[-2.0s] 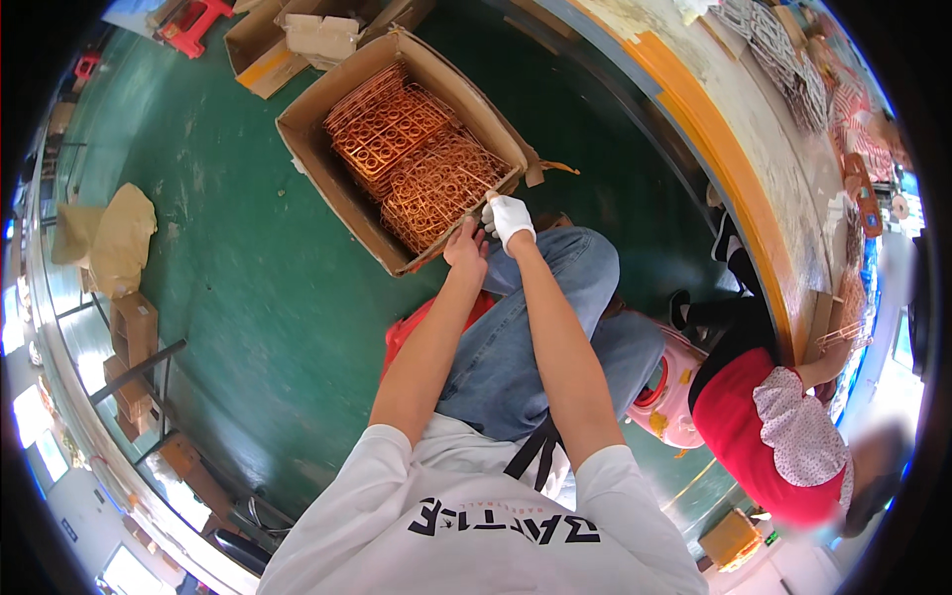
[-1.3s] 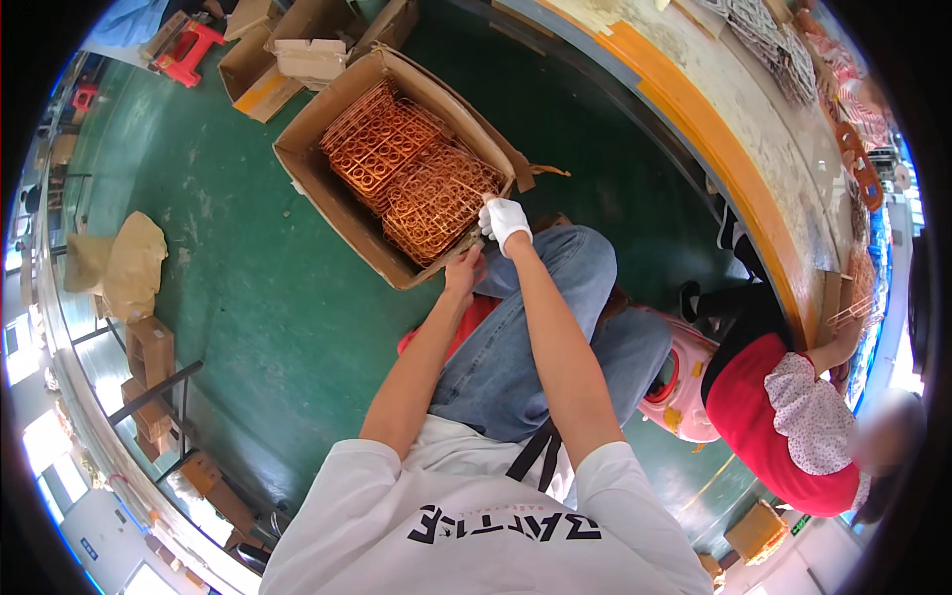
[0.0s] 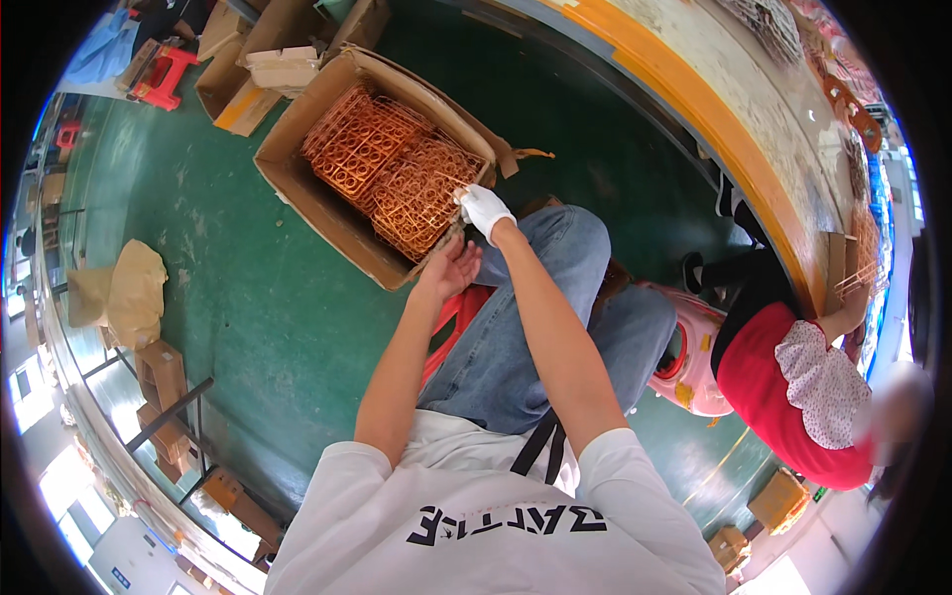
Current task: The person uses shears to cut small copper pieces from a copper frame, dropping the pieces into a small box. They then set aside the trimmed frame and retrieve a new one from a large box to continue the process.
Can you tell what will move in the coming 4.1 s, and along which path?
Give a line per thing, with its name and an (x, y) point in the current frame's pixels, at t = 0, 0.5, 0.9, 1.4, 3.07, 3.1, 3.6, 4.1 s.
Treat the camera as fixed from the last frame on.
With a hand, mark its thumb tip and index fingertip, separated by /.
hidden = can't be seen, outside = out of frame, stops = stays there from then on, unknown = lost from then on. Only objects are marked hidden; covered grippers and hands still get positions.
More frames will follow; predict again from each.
left hand: (457, 235)/(467, 241) (463, 250)/(445, 235) (462, 230)/(453, 228) (473, 239)/(466, 242) (453, 241)/(444, 235) (457, 241)/(448, 235) (449, 232)/(441, 229) (442, 226)/(434, 221)

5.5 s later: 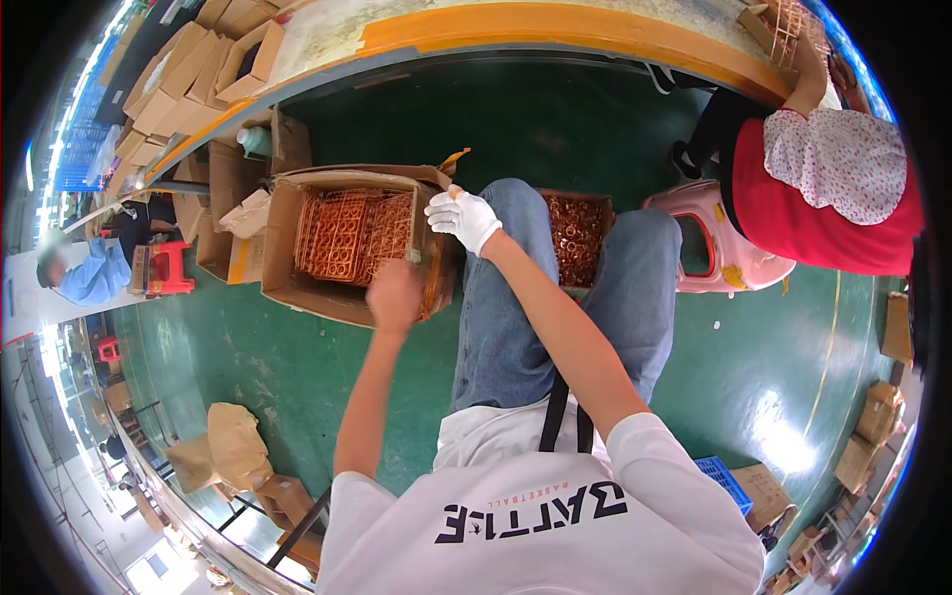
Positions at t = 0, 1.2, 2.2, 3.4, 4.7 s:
strip of packing tape: (419, 265) (423, 270) (424, 285) (433, 286) (430, 292)
left hand: (410, 277)/(409, 272) (445, 252)/(444, 249) (433, 263)/(434, 265) (443, 262)/(434, 260) (474, 257)/(472, 260)

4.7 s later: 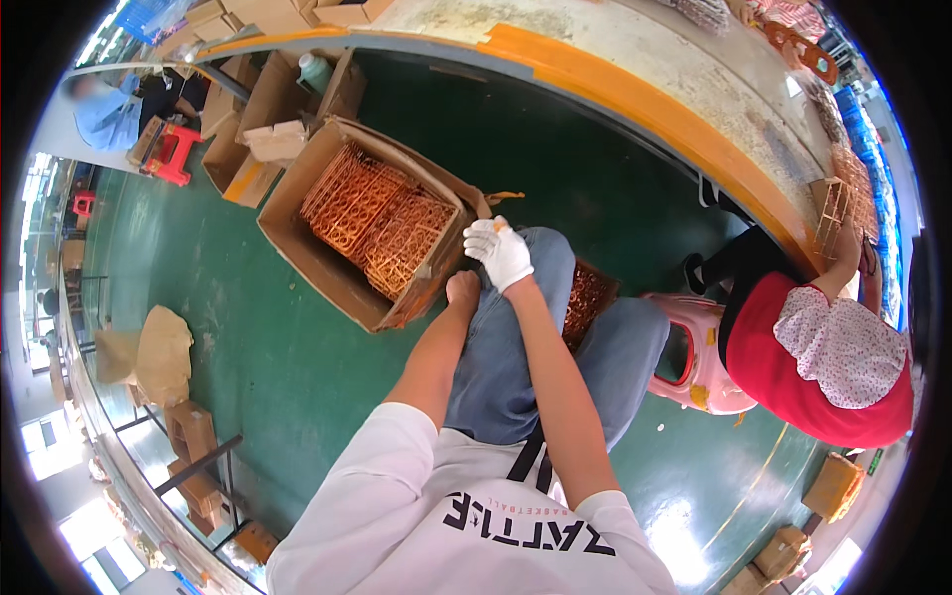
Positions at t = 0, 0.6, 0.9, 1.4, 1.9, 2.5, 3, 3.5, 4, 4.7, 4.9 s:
strip of packing tape: (416, 297) (409, 310) (410, 305) (414, 306) (407, 313) (402, 316) (402, 326) (407, 325) (403, 320) (418, 334) (414, 333)
left hand: (472, 283)/(469, 284) (440, 275)/(443, 272) (436, 268)/(444, 268) (438, 275)/(445, 272) (407, 321)/(412, 316) (400, 318)/(409, 320) (405, 330)/(413, 334) (411, 327)/(417, 323) (400, 316)/(406, 316) (413, 340)/(420, 335) (411, 338)/(414, 332)

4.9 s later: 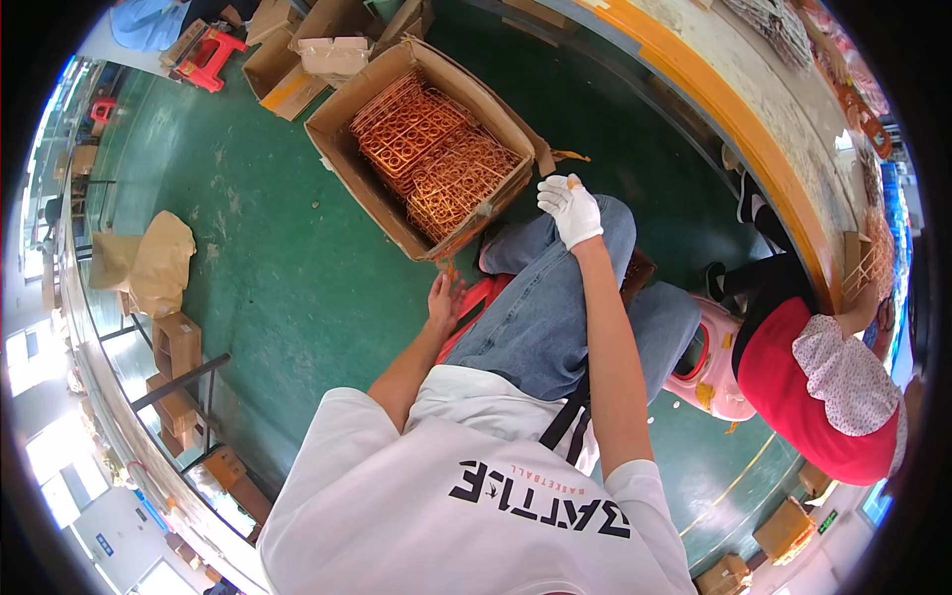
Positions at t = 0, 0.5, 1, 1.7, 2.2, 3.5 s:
left hand: (445, 275)/(447, 270) (448, 261)/(453, 260) (442, 261)/(447, 262) (433, 283)/(431, 289) (448, 242)/(450, 250) (449, 195)/(447, 208)

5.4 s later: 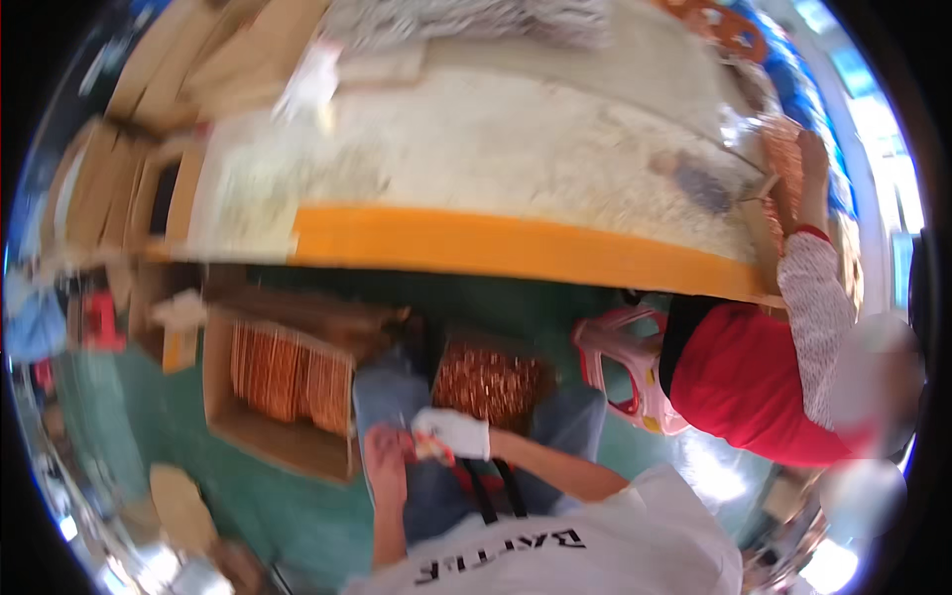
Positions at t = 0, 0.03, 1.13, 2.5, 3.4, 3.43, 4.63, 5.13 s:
red-handled scissors: (427, 445) (428, 445) (390, 464) (409, 453) stops
strip of packing tape: hidden hidden (369, 434) (393, 431) stops
left hand: (399, 453)/(393, 437) (403, 446)/(395, 431) (370, 438)/(381, 430) (394, 437)/(401, 435) stops
right hand: (424, 446)/(426, 442) (424, 448)/(425, 439) (379, 456)/(398, 461) (413, 453)/(423, 454) (406, 453)/(418, 459) stops

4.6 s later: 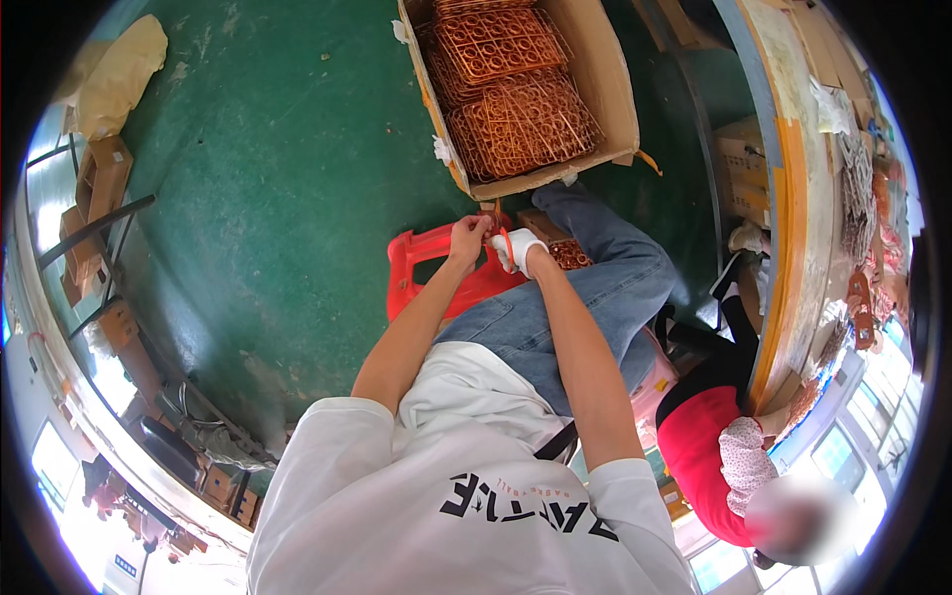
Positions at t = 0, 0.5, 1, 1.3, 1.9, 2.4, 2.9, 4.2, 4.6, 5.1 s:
red-handled scissors: (506, 244) (505, 243) (512, 223) (514, 223) (544, 209) (507, 241) (506, 235) (501, 234) (502, 242) (492, 235)
left hand: (488, 216)/(489, 221) (484, 220)/(487, 222) (483, 218)/(487, 223) (480, 220)/(484, 224) (477, 221)/(481, 225) (472, 220)/(473, 225) (472, 221)/(473, 226) (455, 259)/(459, 263) (450, 247)/(445, 243) (444, 253)/(440, 247)
right hand: (486, 237)/(499, 255) (490, 239)/(506, 254) (499, 211)/(497, 216) (497, 213)/(494, 216) (538, 207)/(540, 212) (502, 248)/(510, 245) (502, 245)/(507, 247) (489, 248)/(510, 251) (476, 246)/(494, 260) (464, 228)/(477, 235)

